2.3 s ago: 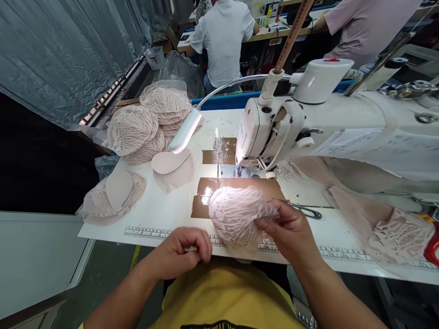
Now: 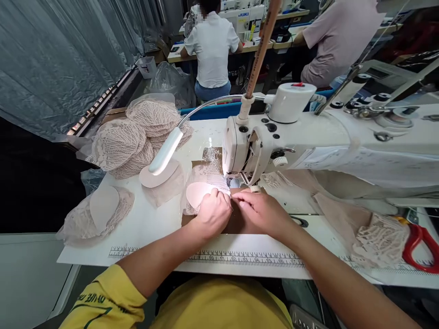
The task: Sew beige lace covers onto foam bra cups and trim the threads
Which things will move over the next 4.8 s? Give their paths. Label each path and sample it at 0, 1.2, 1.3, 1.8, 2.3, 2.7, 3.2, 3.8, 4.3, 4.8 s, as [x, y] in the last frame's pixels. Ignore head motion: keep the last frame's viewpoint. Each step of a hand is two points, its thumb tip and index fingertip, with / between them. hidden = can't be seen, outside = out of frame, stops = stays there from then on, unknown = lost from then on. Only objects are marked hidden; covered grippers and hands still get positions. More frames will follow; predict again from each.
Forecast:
beige lace-covered bra cup: [204, 190] [206, 181] [205, 181] [204, 189] [209, 236] [209, 230] [214, 230] [214, 222] [209, 211] [208, 209]
right hand: [242, 202]/[231, 201] [244, 205]/[229, 201] [244, 206]/[229, 202] [233, 237]/[220, 244] [237, 210]/[227, 211] [234, 210]/[227, 210] [244, 205]/[234, 206] [243, 201]/[233, 198] [237, 203]/[230, 203] [237, 204]/[228, 202]

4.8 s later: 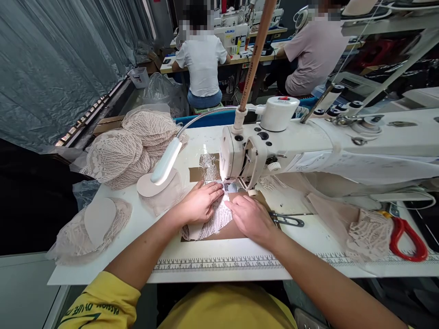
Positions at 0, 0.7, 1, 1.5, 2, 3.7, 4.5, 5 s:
beige lace-covered bra cup: [208, 216] [200, 211] [199, 211] [203, 212] [204, 196] [203, 215] stops
left hand: [213, 206]/[226, 192] [220, 220]/[226, 214] [219, 215]/[227, 207] [216, 212]/[227, 201] [214, 199]/[226, 190] [219, 199]/[221, 195] [223, 201]/[226, 193] [225, 209]/[227, 195]
right hand: [236, 208]/[227, 207] [243, 217]/[232, 219] [242, 220]/[233, 221] [241, 219]/[236, 223] [241, 208]/[231, 206] [235, 203]/[225, 197] stops

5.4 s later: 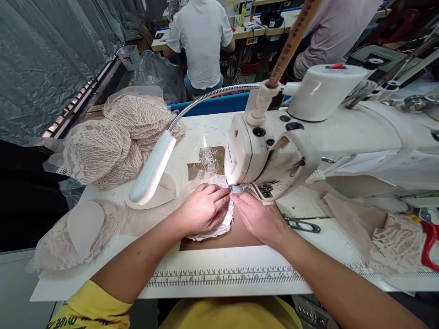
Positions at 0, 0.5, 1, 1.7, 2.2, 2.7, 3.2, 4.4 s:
beige lace-covered bra cup: [206, 207] [205, 195] [204, 191] stops
black thread snips: [302, 225] [302, 225] [302, 225] [302, 225] [302, 225] [302, 225] [289, 227] [244, 197]
left hand: [226, 210]/[232, 198] [225, 207]/[233, 198] [226, 204]/[230, 191] [224, 203]/[227, 198] [224, 206]/[233, 196] [223, 206]/[232, 200] [227, 212]/[230, 201] [226, 201]/[218, 207]
right hand: [242, 203]/[230, 195] [242, 204]/[230, 195] [240, 203]/[228, 194] [239, 208]/[228, 203] [239, 209]/[228, 206] [244, 208]/[236, 207] [305, 233]/[287, 221] [249, 204]/[242, 196]

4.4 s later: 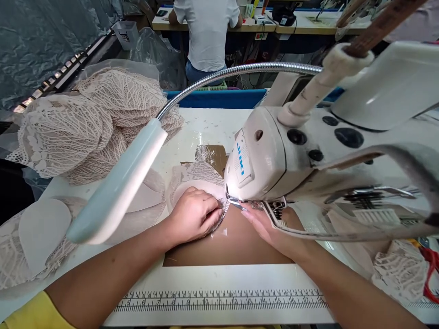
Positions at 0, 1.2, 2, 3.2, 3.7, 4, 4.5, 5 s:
black thread snips: [243, 207] [242, 207] [243, 207] [240, 207] [241, 206] [258, 207] hidden hidden
left hand: [222, 211]/[212, 217] [220, 211]/[214, 216] [223, 214]/[219, 213] [223, 223]/[230, 208] [223, 222]/[231, 206] [222, 221]/[232, 203] [223, 219]/[231, 200] [215, 216]/[221, 210]
right hand: [247, 215]/[240, 205] [241, 211]/[235, 205] [247, 206]/[240, 206] [243, 207]/[237, 203] [248, 210]/[242, 205] [265, 211]/[263, 208] [269, 209]/[268, 207] [248, 217]/[239, 213]

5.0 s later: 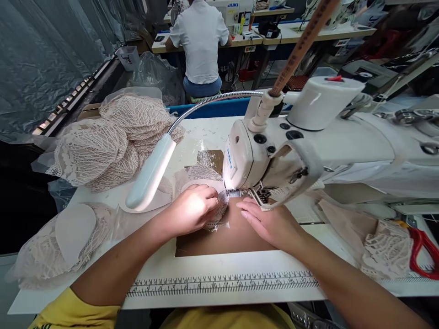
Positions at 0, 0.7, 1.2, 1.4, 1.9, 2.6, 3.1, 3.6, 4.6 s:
left hand: [217, 208]/[222, 205] [221, 212]/[228, 201] [222, 211]/[227, 204] [223, 209]/[228, 197] [224, 211]/[227, 205] [221, 214]/[227, 210] [218, 208]/[214, 210] [217, 205]/[217, 207] [219, 207]/[218, 208]
right hand: [246, 209]/[239, 207] [245, 207]/[230, 199] [245, 214]/[230, 211] [245, 208]/[230, 200] [244, 214]/[230, 209] [242, 215]/[230, 213] [233, 213]/[227, 209] [234, 209]/[226, 203] [235, 209]/[223, 205]

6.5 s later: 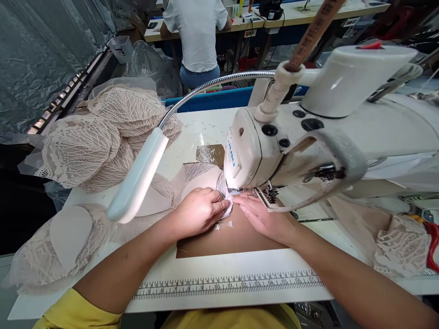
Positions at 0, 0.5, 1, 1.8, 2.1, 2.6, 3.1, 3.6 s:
beige lace-covered bra cup: [201, 191] [200, 189] [201, 189] [192, 181] [190, 172] [182, 175] stops
foam bra cup with sheer beige cover: [146, 207] [146, 207] [146, 207] [146, 207] [146, 207] [115, 230] [102, 272] [222, 288]
left hand: [226, 211]/[229, 204] [226, 207]/[228, 199] [226, 209]/[226, 204] [218, 195]/[219, 188] [211, 186]/[214, 176] [153, 184]/[159, 172] [118, 228]/[123, 221] [209, 239]/[215, 229]

